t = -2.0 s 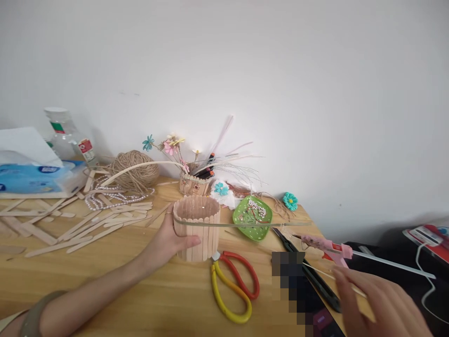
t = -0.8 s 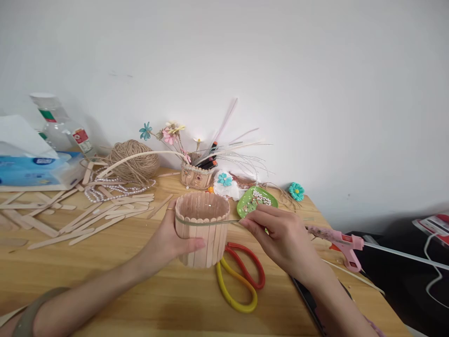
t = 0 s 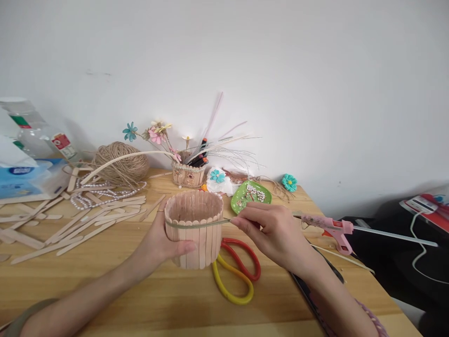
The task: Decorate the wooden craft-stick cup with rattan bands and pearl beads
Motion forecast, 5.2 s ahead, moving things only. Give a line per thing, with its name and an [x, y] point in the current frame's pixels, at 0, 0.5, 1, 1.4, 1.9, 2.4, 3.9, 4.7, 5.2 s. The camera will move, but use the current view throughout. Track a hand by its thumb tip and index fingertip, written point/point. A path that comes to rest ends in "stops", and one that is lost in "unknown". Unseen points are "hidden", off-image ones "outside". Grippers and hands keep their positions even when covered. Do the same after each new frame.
wooden craft-stick cup: [194, 230] [196, 234] [197, 242] [196, 236] [196, 239] [195, 233] [176, 240] [185, 270] [183, 278]
green rattan strip: [219, 222] [220, 224] [222, 229] [220, 218] [208, 234] [197, 247] [202, 258] [201, 251] [199, 241]
left hand: [197, 239]/[183, 198] [196, 243]/[188, 203] [190, 253]/[195, 206] [195, 235]/[193, 205] [194, 253]/[191, 203] [184, 249]/[186, 247] [182, 281]/[185, 264] [188, 281]/[187, 267] [166, 254]/[175, 249]
right hand: [235, 217]/[247, 233] [233, 217]/[248, 235] [229, 222]/[247, 240] [228, 222]/[227, 202] [211, 229]/[216, 236] [202, 246]/[204, 247] [244, 268]/[249, 293] [176, 319]/[200, 222] [186, 305]/[196, 230]

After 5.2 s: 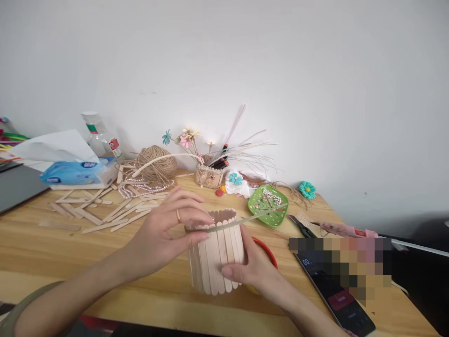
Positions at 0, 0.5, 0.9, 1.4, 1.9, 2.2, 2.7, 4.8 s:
wooden craft-stick cup: [217, 252] [222, 248] [225, 243] [225, 240] [223, 233] [222, 242] [222, 247] [211, 229]
green rattan strip: [228, 226] [232, 228] [234, 226] [236, 226] [249, 231] [250, 232] [247, 223] [234, 249]
red and yellow scissors: [265, 251] [265, 251] [265, 251] [265, 251] [265, 251] [265, 251] [265, 251] [232, 204]
left hand: [205, 230]/[213, 226] [210, 230]/[215, 231] [209, 224]/[214, 225] [205, 220]/[203, 227] [228, 242]/[196, 195] [227, 237]/[203, 202] [224, 243]/[206, 204] [211, 247]/[202, 198]
right hand: [220, 272]/[221, 221] [220, 269]/[228, 215] [221, 264]/[232, 214] [218, 263]/[238, 209] [217, 262]/[246, 209] [253, 236]/[254, 208] [258, 222]/[257, 227] [235, 220]/[229, 208]

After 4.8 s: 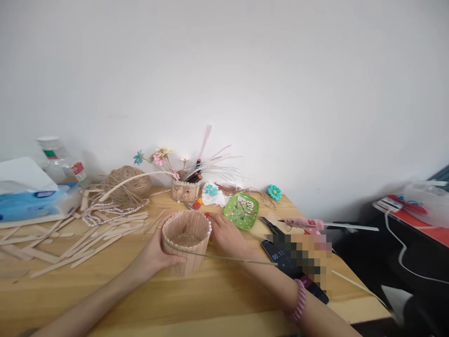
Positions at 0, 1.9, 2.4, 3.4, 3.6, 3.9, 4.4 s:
wooden craft-stick cup: [186, 241] hidden [234, 264] stops
green rattan strip: [208, 256] hidden [272, 294] [266, 295] stops
pink hot glue gun: [307, 224] outside [333, 332] [312, 329] stops
red and yellow scissors: [206, 213] [217, 218] stops
right hand: [211, 229]/[205, 218] outside [317, 334]/outside [309, 328]/outside [312, 326]/outside [312, 321]/outside [307, 321]/outside

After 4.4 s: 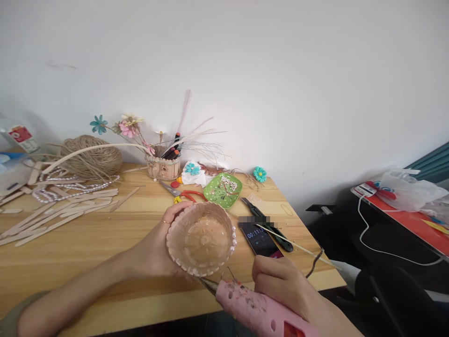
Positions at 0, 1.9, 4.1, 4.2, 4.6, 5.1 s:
wooden craft-stick cup: [201, 239] [197, 237] [175, 219] [175, 220] [174, 223] [166, 224]
green rattan strip: [232, 273] [223, 255] [201, 232] [201, 228] [200, 215] [191, 208]
pink hot glue gun: [265, 315] [283, 305] hidden [287, 209] [280, 204] [280, 204]
left hand: [193, 280]/[191, 205] [188, 278]/[188, 202] [173, 235]/[164, 191] [172, 231]/[162, 191] [168, 225]/[164, 192] [160, 225]/[161, 192]

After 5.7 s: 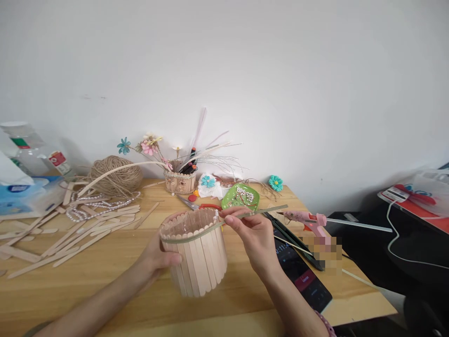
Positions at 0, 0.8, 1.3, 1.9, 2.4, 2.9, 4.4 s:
wooden craft-stick cup: [196, 252] [195, 259] [197, 261] [206, 260] [207, 264] [204, 264] [206, 261]
green rattan strip: [214, 225] [213, 229] [210, 230] [214, 229] [213, 237] stops
left hand: [183, 254]/[185, 210] [174, 261]/[189, 213] [171, 260]/[190, 214] [180, 240]/[188, 215] [192, 240]/[199, 248] [182, 228]/[199, 231] [181, 243]/[189, 241]
right hand: [226, 215]/[225, 223] [221, 219]/[225, 224] [220, 216]/[214, 205] [224, 218]/[216, 211] [222, 224]/[219, 216] stops

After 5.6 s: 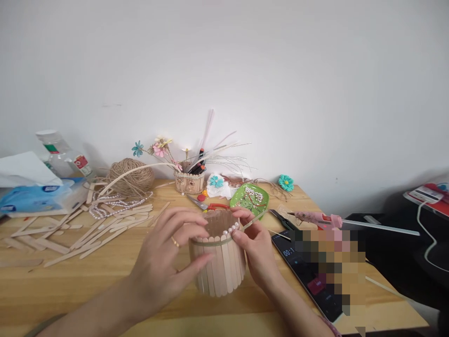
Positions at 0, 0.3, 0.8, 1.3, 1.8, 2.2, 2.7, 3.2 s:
wooden craft-stick cup: [218, 253] [220, 247] [216, 238] [216, 237] [205, 233] [203, 231] [203, 231] [198, 238]
green rattan strip: [223, 242] [225, 250] [230, 266] [230, 268] [220, 260] [217, 260] [217, 260] [212, 238]
left hand: [207, 244]/[210, 236] [217, 253]/[217, 247] [218, 264]/[212, 268] [217, 265]/[212, 272] [199, 251]/[201, 254] [181, 256]/[188, 233] [156, 219]/[154, 237] [183, 284]/[195, 215]
right hand: [232, 232]/[234, 217] [231, 241]/[237, 221] [231, 267]/[239, 230] [229, 271]/[240, 236] [253, 274]/[235, 209] [292, 231]/[278, 216] unknown

